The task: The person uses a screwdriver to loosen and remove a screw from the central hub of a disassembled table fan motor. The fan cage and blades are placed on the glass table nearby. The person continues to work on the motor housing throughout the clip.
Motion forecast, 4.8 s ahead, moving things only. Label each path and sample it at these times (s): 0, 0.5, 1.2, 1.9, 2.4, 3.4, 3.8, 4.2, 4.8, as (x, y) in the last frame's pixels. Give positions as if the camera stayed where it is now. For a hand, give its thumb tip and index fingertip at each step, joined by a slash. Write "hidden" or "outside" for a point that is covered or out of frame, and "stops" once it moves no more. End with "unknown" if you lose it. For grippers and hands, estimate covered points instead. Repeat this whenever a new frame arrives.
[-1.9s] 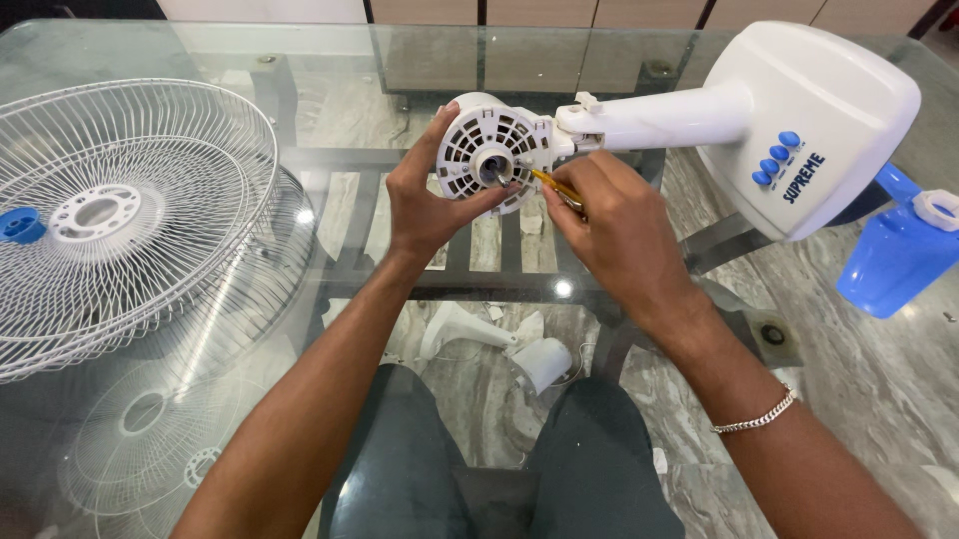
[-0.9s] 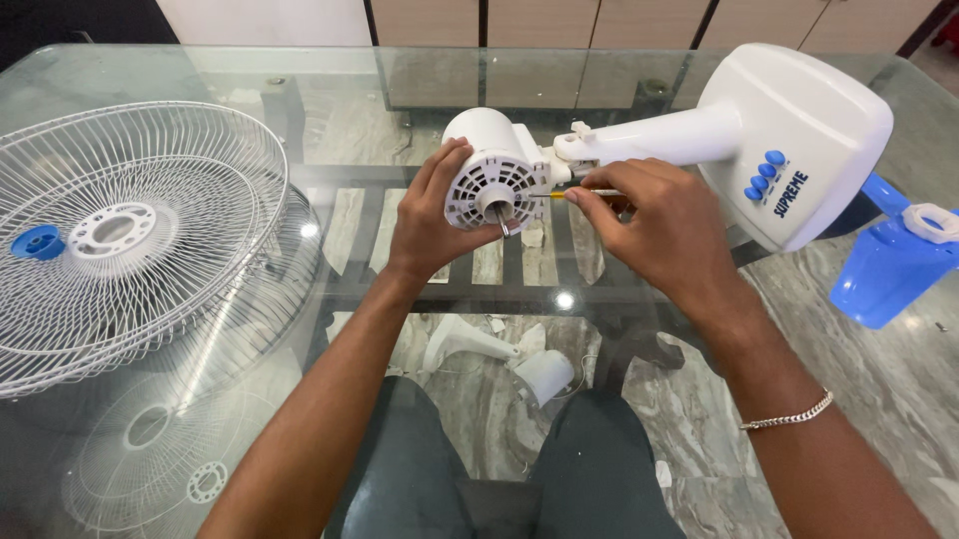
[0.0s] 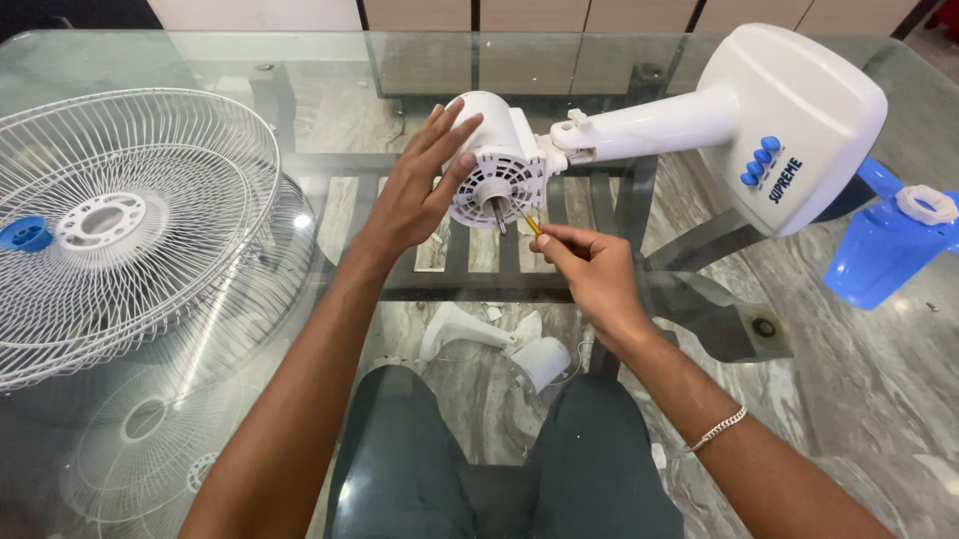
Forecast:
yellow-handled screwdriver: (535, 228) (537, 244) (536, 229) (546, 244) (539, 242) (533, 216) (540, 221) (543, 236) (543, 237)
right hand: (544, 239)/(538, 226) (538, 238)/(532, 231) (530, 242)/(543, 239) (544, 225)/(531, 234) (539, 226)/(526, 236) (532, 231)/(542, 232) (550, 223)/(539, 231) (548, 225)/(533, 234) (542, 219)/(524, 228)

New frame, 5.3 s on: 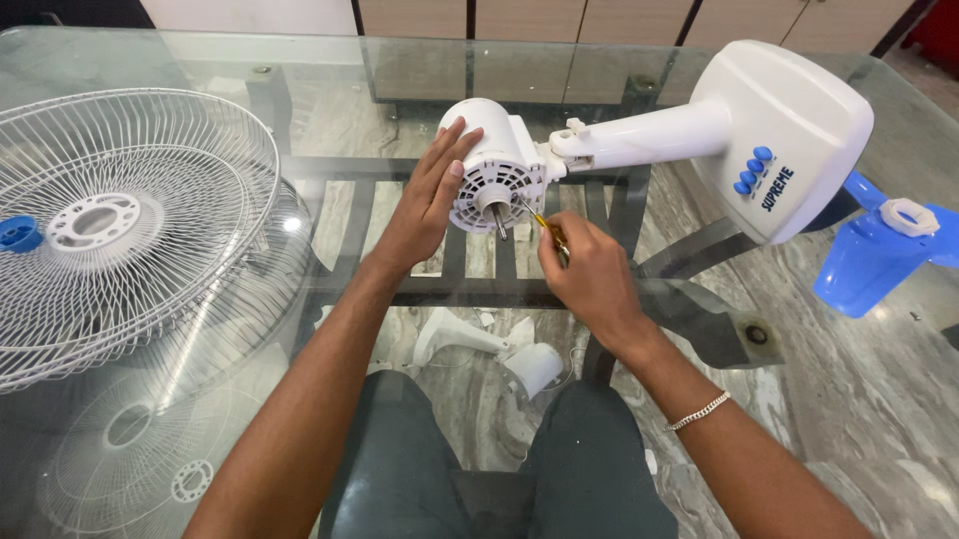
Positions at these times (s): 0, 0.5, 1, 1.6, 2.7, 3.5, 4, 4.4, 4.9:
yellow-handled screwdriver: (547, 229) (543, 240) (541, 239) (547, 226) (542, 205) (539, 196) (541, 192) (556, 191) (534, 257)
white table fan body with motor: (629, 139) (629, 139) (630, 140) (634, 135) (628, 112) (621, 120) (619, 123) (616, 133) (619, 143)
left hand: (454, 165)/(476, 133) (454, 164)/(476, 134) (453, 164)/(475, 133) (452, 163)/(474, 132) (432, 141)/(417, 111) (455, 165)/(452, 122) (446, 170)/(444, 129) (428, 187)/(423, 139) (456, 202)/(454, 133)
right hand: (544, 235)/(549, 229) (549, 228)/(532, 243) (545, 223)/(528, 238) (544, 233)/(551, 222) (532, 211)/(545, 198) (540, 204)/(539, 200) (544, 199)/(541, 195) (555, 200)/(554, 191) (534, 265)/(533, 265)

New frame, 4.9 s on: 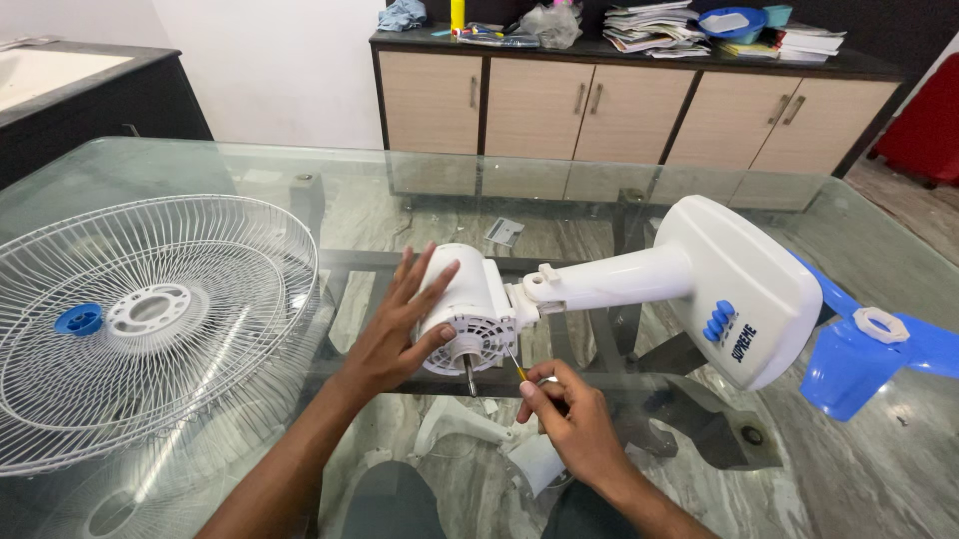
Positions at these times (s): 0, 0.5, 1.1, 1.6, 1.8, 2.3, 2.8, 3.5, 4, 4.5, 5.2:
yellow-handled screwdriver: (524, 379) (522, 374) (520, 375) (532, 379) (510, 382) (512, 404) (519, 372) (534, 390) (526, 404) (526, 387) (521, 370)
left hand: (454, 329)/(455, 268) (464, 321)/(463, 277) (427, 305)/(433, 266) (422, 300)/(431, 269) (424, 301)/(434, 271) (426, 300)/(435, 269) (425, 302)/(434, 270) (425, 301)/(434, 270) (426, 311)/(433, 269) stops
right hand: (525, 388)/(525, 386) (524, 385)/(526, 381) (520, 391)/(522, 373) (524, 385)/(520, 360) (508, 400)/(509, 378) (503, 401)/(502, 388) (519, 382)/(514, 376) (523, 393)/(526, 376) (517, 396)/(520, 388) (520, 383)/(519, 378) (515, 383)/(518, 378)

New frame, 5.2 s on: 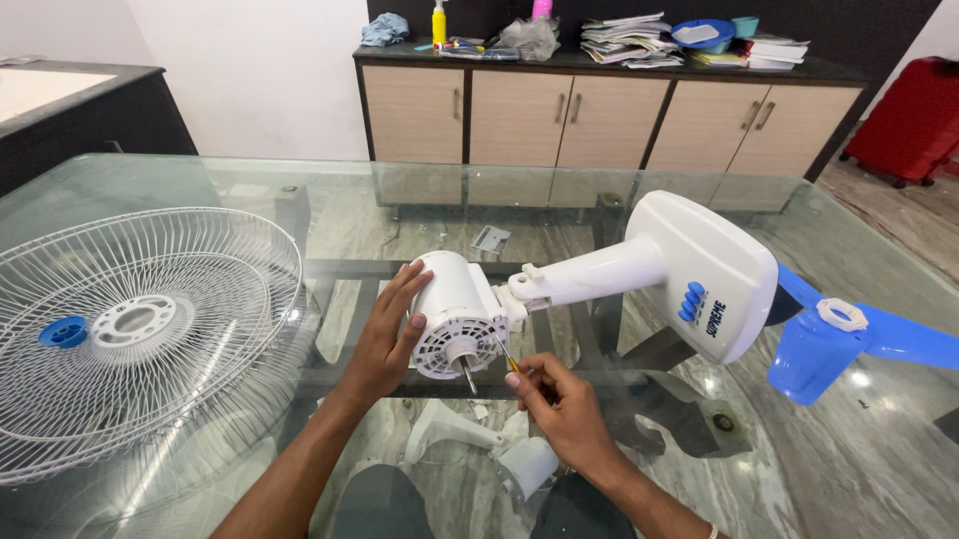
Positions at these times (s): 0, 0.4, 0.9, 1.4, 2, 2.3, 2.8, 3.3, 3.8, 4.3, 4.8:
yellow-handled screwdriver: (515, 368) (520, 369) (505, 391) (510, 405) (508, 371) (518, 382) (504, 377) (504, 374) (500, 367) (556, 373) (592, 371)
right hand: (510, 381)/(513, 376) (524, 378)/(507, 382) (500, 393)/(489, 388) (502, 388)/(487, 391) (511, 388)/(510, 365) (511, 382)/(512, 376) (506, 379)/(494, 385) (507, 376)/(493, 382) (502, 386)/(505, 365) (546, 376)/(556, 367) (585, 380)/(607, 372)

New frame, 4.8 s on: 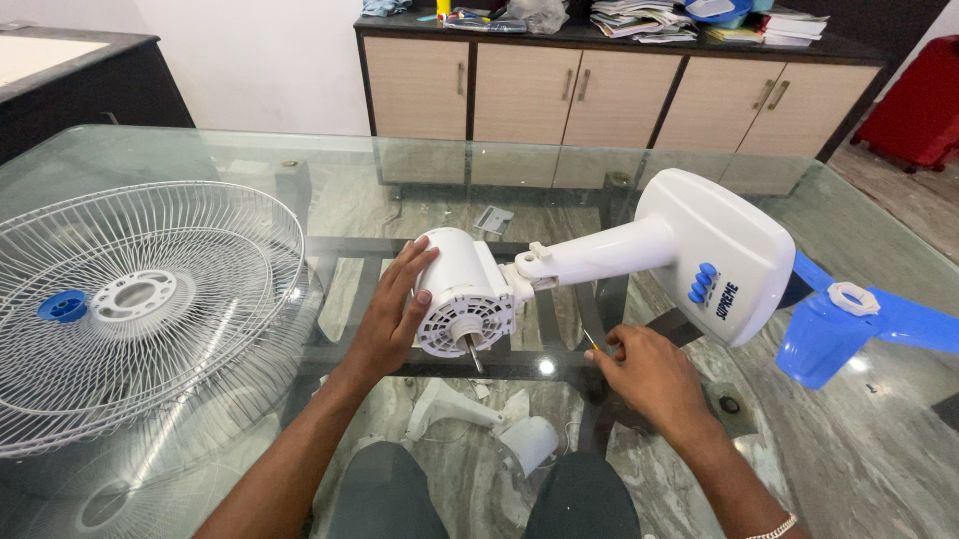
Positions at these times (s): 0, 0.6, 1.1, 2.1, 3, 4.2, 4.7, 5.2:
yellow-handled screwdriver: (599, 352) (616, 370) stops
small dark screw: hidden (501, 329) (496, 316) (587, 317) (949, 397) (890, 390) (881, 389) (881, 389)
left hand: (426, 291)/(435, 253) (432, 293)/(441, 253) (435, 291)/(443, 254) (430, 288)/(441, 248) (549, 299)/(532, 271) (548, 302)/(522, 282) stops
right hand: (593, 360)/(615, 353) (508, 349)/(508, 328) (503, 336)/(500, 322) (586, 333)/(594, 324) (953, 411)/outside (884, 395)/(895, 393) (895, 395)/(899, 393) (855, 392)/(873, 385)

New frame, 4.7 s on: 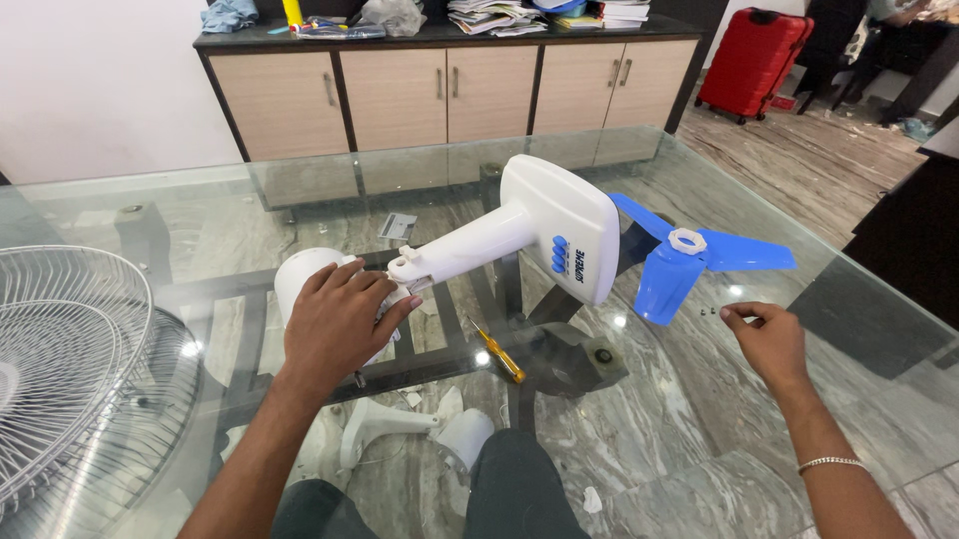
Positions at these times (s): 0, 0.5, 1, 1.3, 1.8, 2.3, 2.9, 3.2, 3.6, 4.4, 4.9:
left hand: (414, 304)/(388, 292) (414, 304)/(388, 291) (415, 303)/(389, 291) (415, 303)/(388, 291) (413, 304)/(388, 292) (412, 304)/(386, 291) (374, 281)/(365, 264) (315, 300)/(295, 257) (293, 334)/(281, 291) (297, 335)/(281, 288) (350, 390)/(277, 284)
right hand: (723, 315)/(727, 312) (695, 319)/(707, 310) (701, 318)/(709, 310) (701, 319)/(709, 311) (718, 314)/(726, 312) (713, 315)/(718, 310) (733, 300)/(737, 299) (669, 294)/(676, 286) (461, 335)/(462, 320) (461, 358)/(476, 334) (490, 360)/(502, 344)

